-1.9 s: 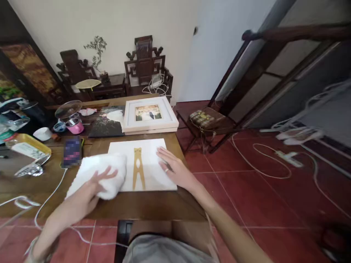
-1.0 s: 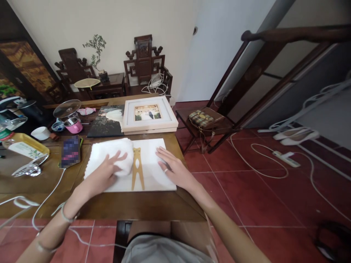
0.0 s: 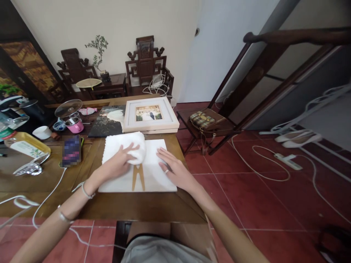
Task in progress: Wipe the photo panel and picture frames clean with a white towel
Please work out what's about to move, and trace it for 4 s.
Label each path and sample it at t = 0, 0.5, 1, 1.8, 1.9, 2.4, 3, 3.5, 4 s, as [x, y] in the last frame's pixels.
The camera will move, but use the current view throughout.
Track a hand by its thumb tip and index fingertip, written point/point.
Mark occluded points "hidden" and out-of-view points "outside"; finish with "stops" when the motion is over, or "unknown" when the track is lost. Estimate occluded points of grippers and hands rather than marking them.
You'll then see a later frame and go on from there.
white towel: [124, 149] [131, 188] [133, 147] [135, 162] [136, 154] [151, 195] [139, 147] [135, 147] [133, 187]
left hand: [123, 163]/[138, 163] [133, 212]/[145, 213] [138, 158]/[149, 156] [144, 178]/[152, 173] [143, 166]/[152, 161] [172, 225]/[172, 217] [142, 158]/[156, 155] [137, 155]/[148, 155] [147, 207]/[149, 207]
right hand: [160, 163]/[153, 153] [160, 163]/[153, 153] [160, 164]/[153, 153] [161, 164]/[153, 153] [162, 161]/[156, 150] [166, 155]/[157, 150] [159, 165]/[151, 160] [159, 165]/[150, 156] [160, 168]/[152, 153]

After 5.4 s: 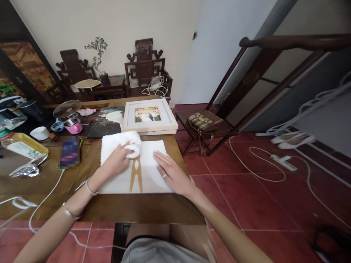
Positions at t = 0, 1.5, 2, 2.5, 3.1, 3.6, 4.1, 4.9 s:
white towel: [120, 148] [99, 179] [104, 168] [110, 153] [108, 175] [120, 157] [119, 193] [129, 183]
left hand: [124, 158]/[135, 156] [95, 198]/[101, 204] [103, 183]/[112, 185] [109, 168]/[121, 170] [107, 194]/[124, 194] [122, 173]/[136, 172] [115, 220]/[132, 222] [137, 205]/[144, 203]

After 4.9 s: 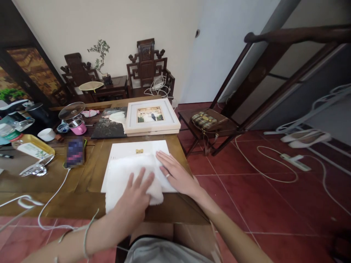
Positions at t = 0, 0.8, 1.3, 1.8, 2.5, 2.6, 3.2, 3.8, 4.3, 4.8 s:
white towel: [132, 182] [138, 160] [140, 207] [135, 162] [137, 146] [133, 151] [132, 160] [133, 186] [131, 159] [124, 167]
left hand: [141, 204]/[148, 202] [151, 170]/[155, 168] [156, 244]/[158, 236] [136, 175]/[149, 176] [145, 155]/[151, 155] [140, 160]/[148, 159] [141, 175]/[148, 173] [144, 209]/[149, 205] [135, 174]/[149, 171] [124, 185]/[138, 187]
right hand: [160, 168]/[154, 155] [164, 161]/[158, 150] [160, 165]/[154, 155] stops

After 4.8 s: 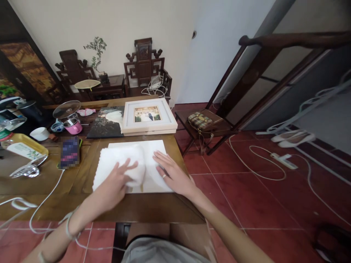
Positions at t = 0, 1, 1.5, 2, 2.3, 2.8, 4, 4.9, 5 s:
white towel: [120, 167] [112, 153] [102, 191] [110, 146] [106, 168] [101, 193] [97, 193] [103, 189] [99, 207]
left hand: [120, 185]/[134, 187] [114, 169]/[122, 172] [100, 213]/[112, 220] [112, 155]/[120, 159] [106, 186]/[116, 189] [97, 217]/[108, 223] [93, 213]/[101, 224] [103, 209]/[118, 214] [98, 231]/[114, 238]

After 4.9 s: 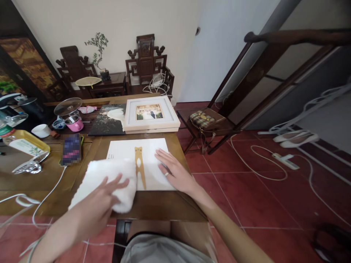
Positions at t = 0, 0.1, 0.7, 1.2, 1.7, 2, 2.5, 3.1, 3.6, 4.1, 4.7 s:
white towel: [105, 186] [101, 204] [114, 149] [120, 167] [125, 156] [127, 141] [130, 184] [136, 158] [146, 200] [133, 156] [142, 144]
left hand: [105, 206]/[120, 211] [100, 227]/[116, 234] [115, 162]/[125, 166] [118, 183]/[132, 186] [125, 170]/[137, 174] [131, 151]/[136, 155] [138, 206]/[143, 205] [146, 173]/[152, 170] [167, 235]/[166, 225] [137, 169]/[147, 168] [150, 151]/[154, 153]

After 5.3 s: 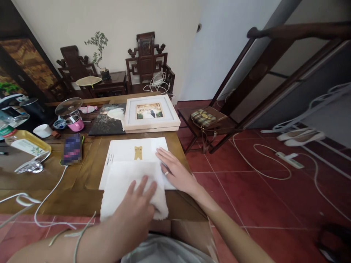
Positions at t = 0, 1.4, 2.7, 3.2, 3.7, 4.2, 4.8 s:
white towel: [134, 190] [129, 147] [117, 147] [104, 200] [111, 144] [103, 191] [108, 144]
left hand: [146, 218]/[152, 210] [132, 160]/[142, 160] [121, 160]/[132, 159] [102, 227]/[115, 234] [113, 156]/[123, 159] [97, 212]/[112, 218] [110, 155]/[118, 158]

